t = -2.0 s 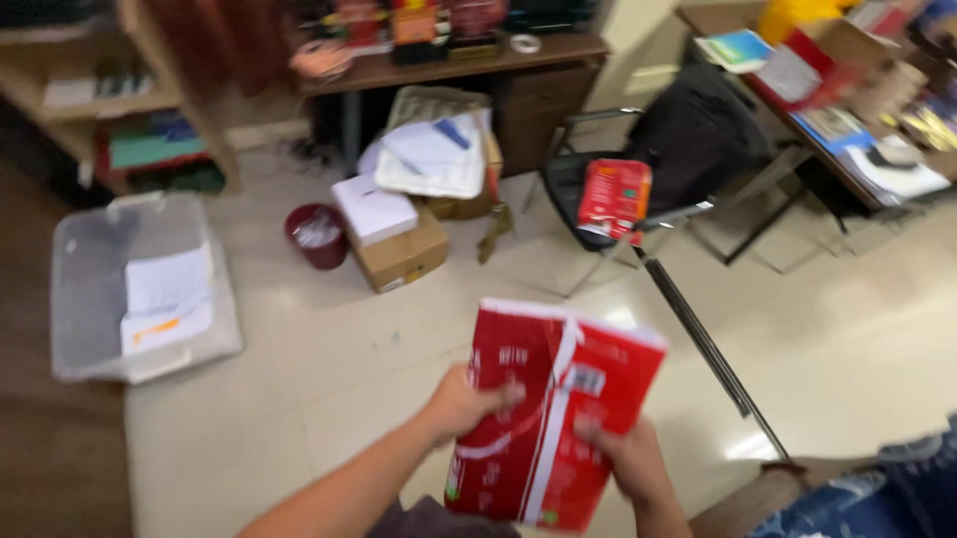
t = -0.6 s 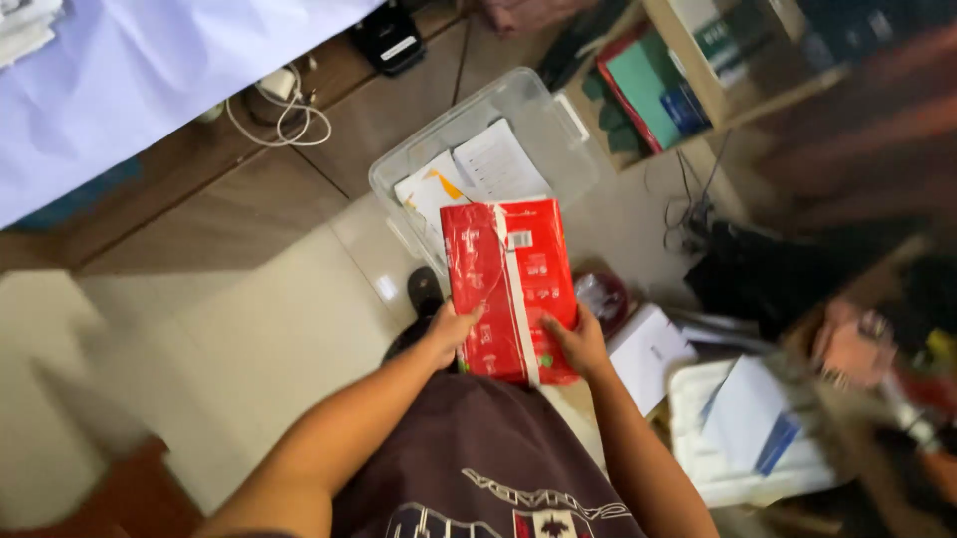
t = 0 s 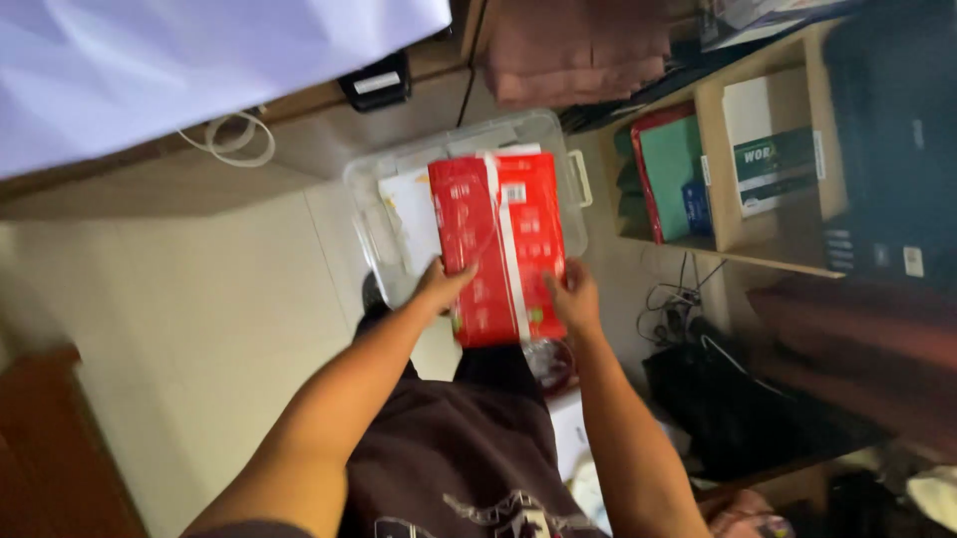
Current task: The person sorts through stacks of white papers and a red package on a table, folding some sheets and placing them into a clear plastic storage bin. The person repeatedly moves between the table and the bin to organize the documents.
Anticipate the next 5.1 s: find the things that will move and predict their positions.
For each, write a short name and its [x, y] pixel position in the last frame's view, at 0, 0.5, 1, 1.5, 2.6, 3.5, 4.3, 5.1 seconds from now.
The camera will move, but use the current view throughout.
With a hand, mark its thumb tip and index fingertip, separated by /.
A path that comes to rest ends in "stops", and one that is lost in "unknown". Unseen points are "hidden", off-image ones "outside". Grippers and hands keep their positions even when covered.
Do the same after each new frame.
red paper ream package: [498, 247] [499, 208] stops
left hand: [473, 268]/[466, 257] [453, 315]/[428, 307] [393, 388]/[368, 372] outside outside outside outside outside
right hand: [544, 269]/[559, 256] [574, 283]/[580, 274] [450, 340]/[450, 311] outside/[220, 501] outside outside outside outside

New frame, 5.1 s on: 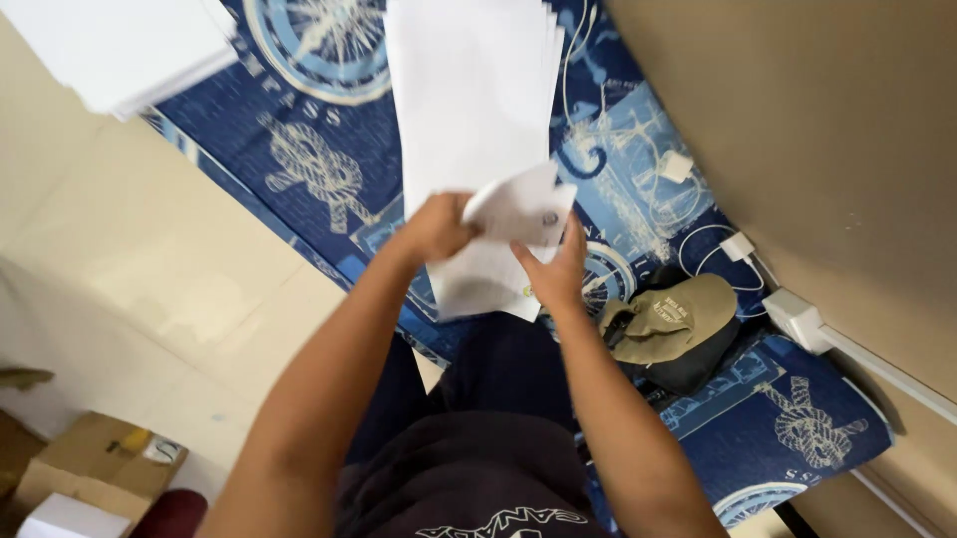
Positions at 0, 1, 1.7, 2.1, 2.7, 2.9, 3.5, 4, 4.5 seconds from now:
printed sheets with round logos: [501, 247] [541, 427] [483, 447] [280, 526] outside outside outside outside outside
left hand: [478, 231]/[485, 215] outside outside outside outside outside outside outside outside
right hand: [515, 246]/[569, 211] outside outside outside outside outside outside outside outside

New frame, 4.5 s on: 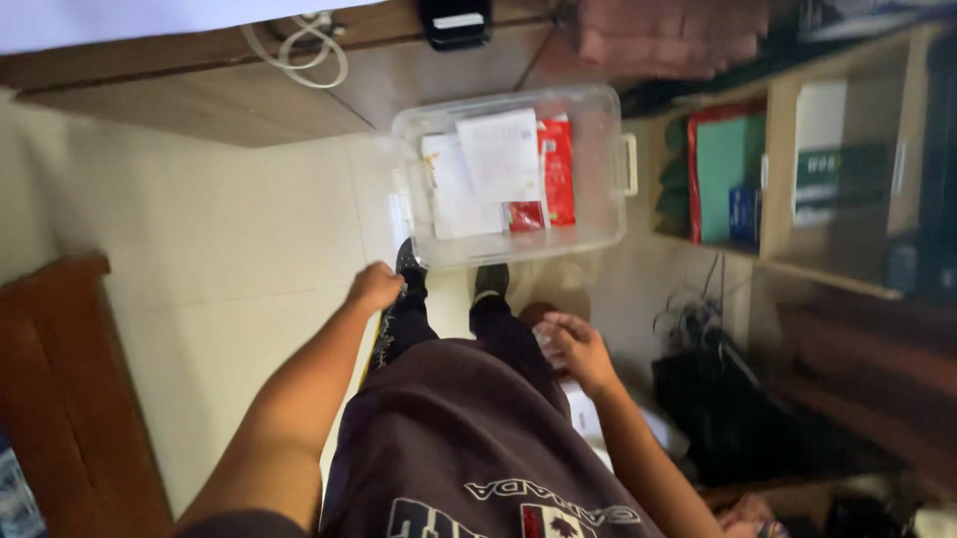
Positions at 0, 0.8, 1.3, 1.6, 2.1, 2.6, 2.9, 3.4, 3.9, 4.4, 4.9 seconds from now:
left hand: [402, 277]/[393, 282] [267, 449]/[272, 440] [167, 521]/[174, 509] outside/[83, 531] outside outside outside outside outside outside outside
right hand: [554, 327]/[546, 321] [274, 424]/[269, 412] [161, 489]/[165, 479] [5, 522]/[21, 513] outside outside outside outside outside outside outside

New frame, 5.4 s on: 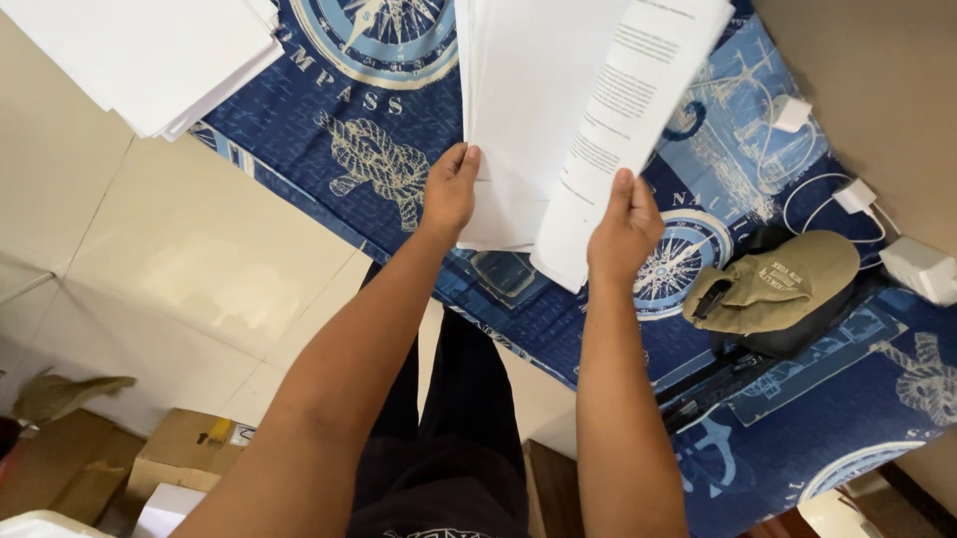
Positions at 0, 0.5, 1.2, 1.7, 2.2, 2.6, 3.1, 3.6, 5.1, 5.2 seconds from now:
thick stack of white papers: [565, 123] [555, 127] [565, 138] [571, 130] [576, 135] [576, 142] [580, 151] [597, 144] [600, 174] [604, 204]
left hand: [475, 149]/[487, 153] [551, 191]/[538, 148] [509, 150]/[512, 133] [488, 136]/[482, 140] [502, 121]/[476, 143] [508, 121]/[476, 143] [508, 115]/[475, 137] [592, 127]/[559, 99] [570, 178]/[582, 180] [576, 222]/[585, 230]
right hand: [625, 171]/[608, 169] [572, 154]/[615, 143] [531, 136]/[563, 105] [553, 149]/[638, 128] [606, 142]/[636, 130] [593, 148]/[635, 121] [667, 157]/[666, 148] [661, 161]/[657, 151] [645, 180]/[614, 157] [635, 217]/[600, 193]

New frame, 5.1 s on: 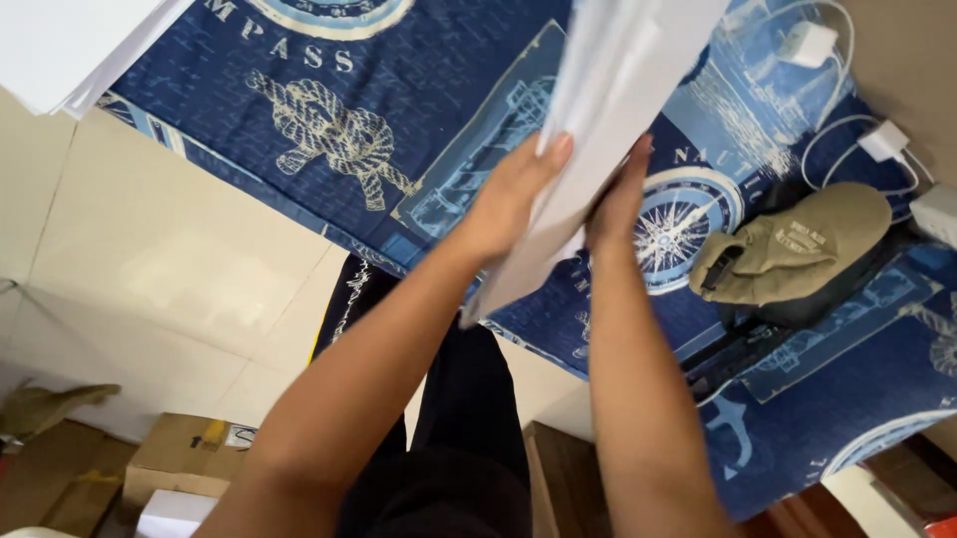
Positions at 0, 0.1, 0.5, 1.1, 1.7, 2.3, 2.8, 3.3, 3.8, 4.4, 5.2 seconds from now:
thick stack of white papers: [595, 138] [617, 178] outside outside outside [683, 450] [609, 316] [611, 295] [611, 295] [611, 295] [402, 97]
thin bunch of blank white sheets: hidden hidden hidden hidden hidden hidden hidden [560, 279] [568, 290] [527, 333] [452, 283]
left hand: [558, 140]/[573, 144] [568, 195]/[580, 204] [619, 375]/[624, 368] outside outside [552, 355]/[551, 334] [472, 315]/[459, 290] [479, 334]/[459, 298] [512, 314]/[494, 270] [495, 328]/[497, 312] [421, 307]/[418, 288]
right hand: [649, 141]/[611, 117] [638, 186]/[597, 160] [698, 358]/[632, 319] outside outside [672, 377]/[667, 374] [614, 224]/[660, 191] [582, 261]/[620, 199] [590, 257]/[623, 207] [579, 309]/[579, 287] [446, 64]/[453, 15]

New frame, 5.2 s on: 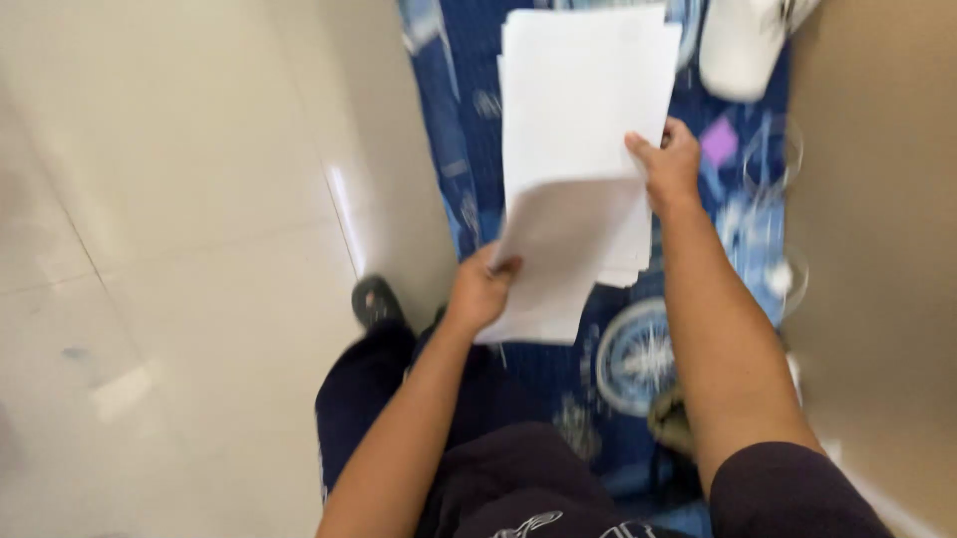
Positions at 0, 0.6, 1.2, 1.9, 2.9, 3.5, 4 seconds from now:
thick stack of white papers: [583, 134] [609, 168] [609, 168] [609, 168] hidden hidden hidden
thin bunch of blank white sheets: [556, 257] [609, 214] [628, 186] [625, 190] outside outside outside
left hand: [517, 262]/[516, 250] [566, 249]/[566, 248] [598, 234]/[588, 221] [581, 234]/[576, 226] outside outside outside
right hand: [624, 137]/[643, 119] [713, 156]/[690, 116] [650, 203]/[647, 183] [638, 221]/[630, 201] outside outside outside

